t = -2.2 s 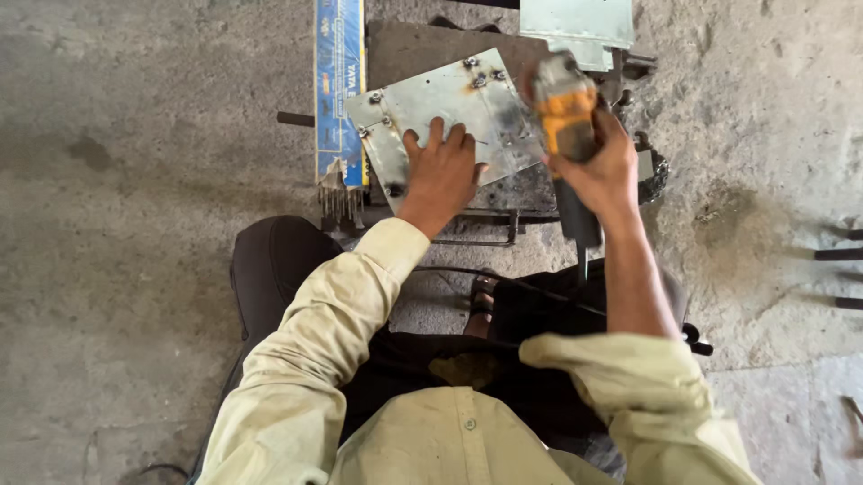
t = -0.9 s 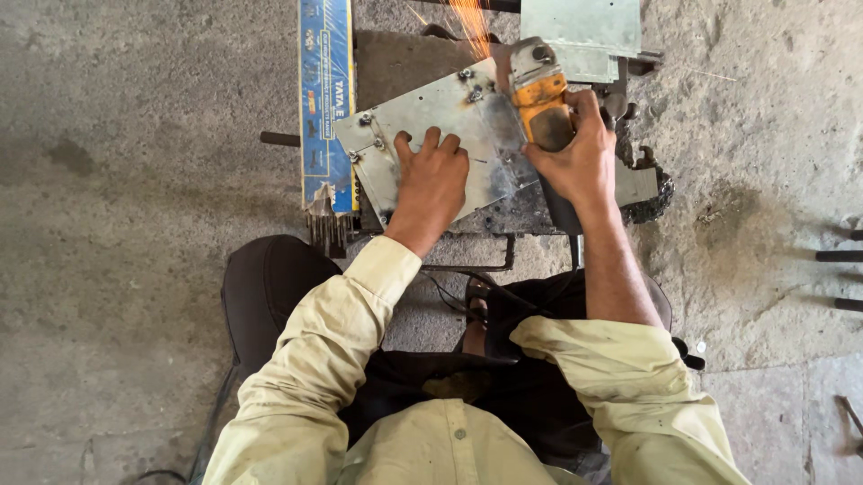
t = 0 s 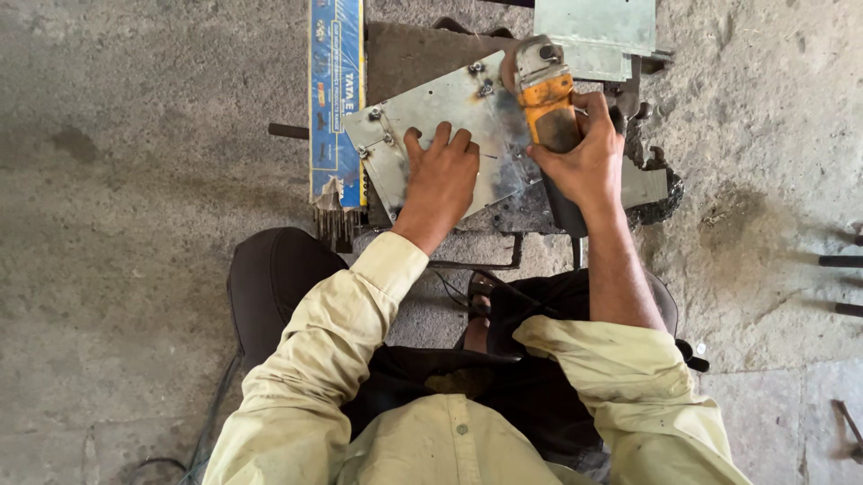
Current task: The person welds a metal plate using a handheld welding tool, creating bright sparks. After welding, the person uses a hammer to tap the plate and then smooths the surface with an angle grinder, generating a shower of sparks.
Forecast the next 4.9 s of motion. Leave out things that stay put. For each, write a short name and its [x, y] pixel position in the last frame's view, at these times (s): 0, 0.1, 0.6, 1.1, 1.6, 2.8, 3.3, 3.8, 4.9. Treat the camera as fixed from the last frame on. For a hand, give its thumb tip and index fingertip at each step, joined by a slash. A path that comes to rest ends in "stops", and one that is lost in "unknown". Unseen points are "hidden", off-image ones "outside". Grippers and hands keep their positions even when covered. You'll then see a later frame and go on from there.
orange and black angle grinder: [552, 115] [552, 112] [535, 118] [534, 115] [523, 111] [518, 90] [514, 99] [529, 102] [530, 104]
left hand: [459, 171]/[467, 160] [459, 170]/[468, 162] [465, 175]/[466, 163] [475, 180]/[467, 163] [476, 183]/[467, 164] [476, 182]/[466, 169] stops
right hand: [533, 147]/[572, 104] [533, 145]/[573, 102] [515, 149]/[552, 104] [514, 147]/[550, 106] [506, 141]/[543, 96] [500, 120]/[538, 72] [502, 127]/[534, 84] [510, 137]/[545, 94] [514, 136]/[549, 95]

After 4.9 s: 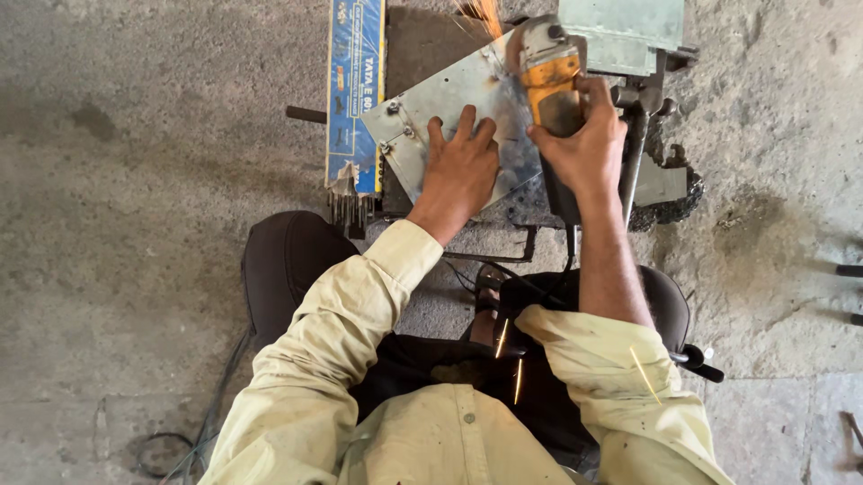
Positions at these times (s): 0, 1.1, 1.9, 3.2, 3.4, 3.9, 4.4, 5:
square welded metal plate: [462, 131] [473, 131] [469, 116] [499, 153] [473, 110] [493, 139] [475, 129] [470, 125]
orange and black angle grinder: [556, 94] [590, 95] [497, 198] [676, 198] [672, 198] [625, 183] [583, 180] [580, 163]
left hand: [490, 169]/[484, 158] [454, 102]/[448, 65] [382, 88]/[374, 64] [480, 117]/[462, 106] [435, 75]/[423, 76] [443, 152]/[439, 148] [474, 182]/[485, 169] [474, 185]/[482, 172]
right hand: [537, 127]/[576, 85] [565, 121]/[616, 83] [484, 229]/[514, 178] [662, 211]/[705, 194] [659, 210]/[702, 194] [617, 188]/[633, 176] [556, 201]/[605, 167] [554, 184]/[601, 151]

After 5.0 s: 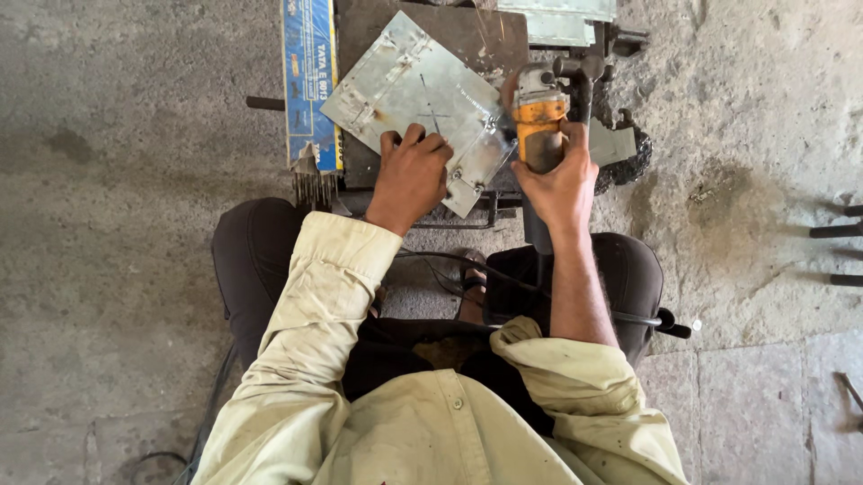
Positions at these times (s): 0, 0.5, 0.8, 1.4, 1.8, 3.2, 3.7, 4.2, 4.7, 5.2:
orange and black angle grinder: [541, 140] [542, 134] [547, 128] [540, 125] [563, 123] [530, 138] [522, 134] [596, 147] [551, 153] [550, 153]
right hand: [519, 163]/[559, 126] [516, 160]/[559, 125] [521, 154]/[562, 120] [517, 154]/[560, 114] [538, 147]/[585, 116] [510, 166]/[547, 122] [507, 166]/[544, 122] [583, 156]/[626, 138] [530, 180]/[571, 143] [527, 176]/[568, 140]

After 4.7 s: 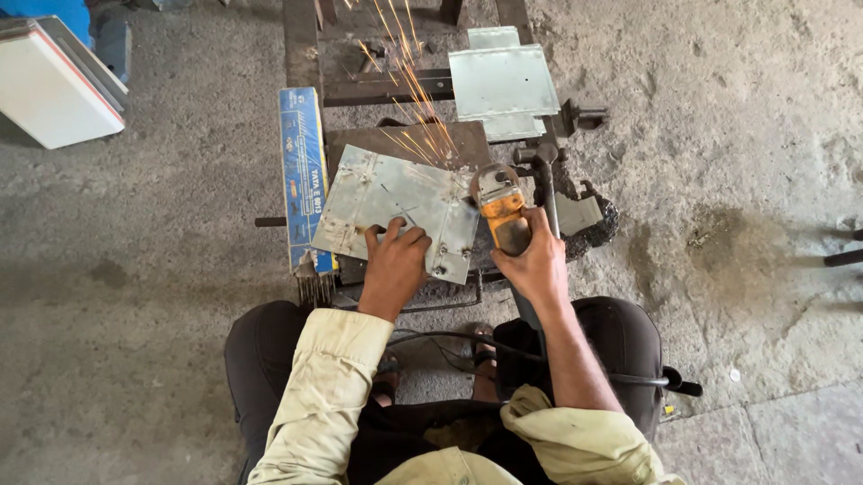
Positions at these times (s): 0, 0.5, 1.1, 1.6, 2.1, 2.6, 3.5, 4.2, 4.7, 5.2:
square welded metal plate: [402, 213] [398, 212] [397, 208] [399, 213] [398, 213] [396, 215] [407, 211] [393, 197] [387, 200] [385, 200]
orange and black angle grinder: [507, 225] [507, 225] [505, 222] [507, 221] [514, 205] [483, 194] [541, 262] [491, 252] stops
left hand: [418, 258]/[427, 245] [415, 254]/[424, 247] [414, 255]/[423, 246] [413, 256]/[426, 247] [415, 259]/[424, 248] [414, 259]/[426, 247] [414, 258]/[411, 228] [401, 275]/[413, 267] [405, 267]/[410, 264] [405, 269]/[411, 265]
right hand: [494, 250]/[522, 214] [492, 247]/[519, 212] [491, 244]/[518, 212] [492, 245]/[519, 210] [500, 230]/[531, 199] [467, 219]/[495, 183] [525, 273]/[567, 247] [479, 273]/[505, 242] stops

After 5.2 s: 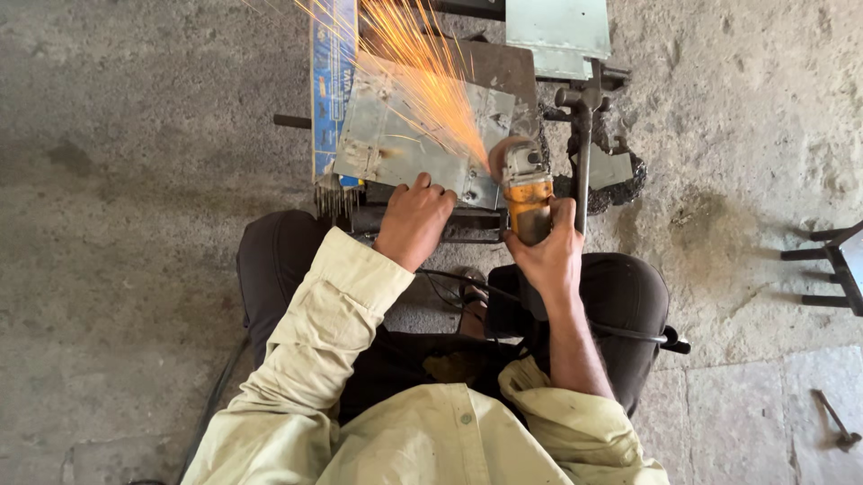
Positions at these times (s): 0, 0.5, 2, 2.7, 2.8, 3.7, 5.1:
orange and black angle grinder: [530, 213] [533, 204] [516, 210] [515, 225] stops
right hand: [508, 232]/[549, 205] [514, 226]/[552, 198] [498, 231]/[531, 199] [499, 250]/[533, 216] [499, 249]/[533, 217] [499, 250]/[532, 217] [499, 252]/[530, 224]

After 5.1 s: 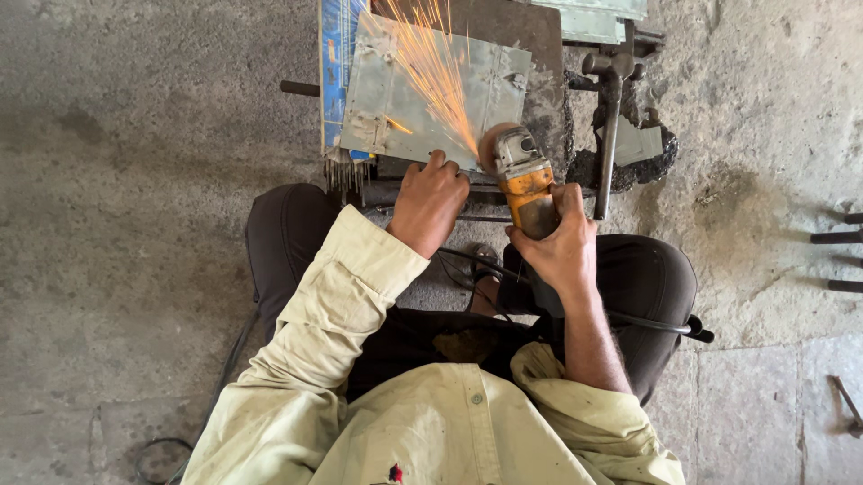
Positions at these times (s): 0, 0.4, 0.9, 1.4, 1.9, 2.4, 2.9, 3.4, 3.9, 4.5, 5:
square welded metal plate: [437, 93] [437, 92] [438, 87] [438, 75] [441, 76] [442, 73] [439, 72] [437, 74] [436, 69] [442, 70] [429, 62]
orange and black angle grinder: [531, 202] [532, 201] [542, 198] [534, 197] [553, 193] [547, 184] [543, 185] [537, 181] [531, 176] [558, 147] [634, 169]
left hand: [444, 197]/[451, 192] [447, 194]/[451, 190] [439, 146]/[439, 131] [426, 155]/[427, 112] [437, 172]/[443, 162] [447, 172]/[451, 168] [449, 166]/[449, 167] [450, 164]/[450, 165] [450, 164]/[450, 162] [451, 171]/[454, 162] [445, 64]/outside
right hand: [512, 226]/[548, 198] [511, 225]/[548, 197] [518, 222]/[560, 194] [514, 222]/[553, 190] [532, 219]/[575, 180] [527, 211]/[567, 176] [522, 211]/[558, 178] [516, 204]/[554, 170] [513, 204]/[552, 167] [536, 173]/[581, 139] [632, 173]/[653, 169]

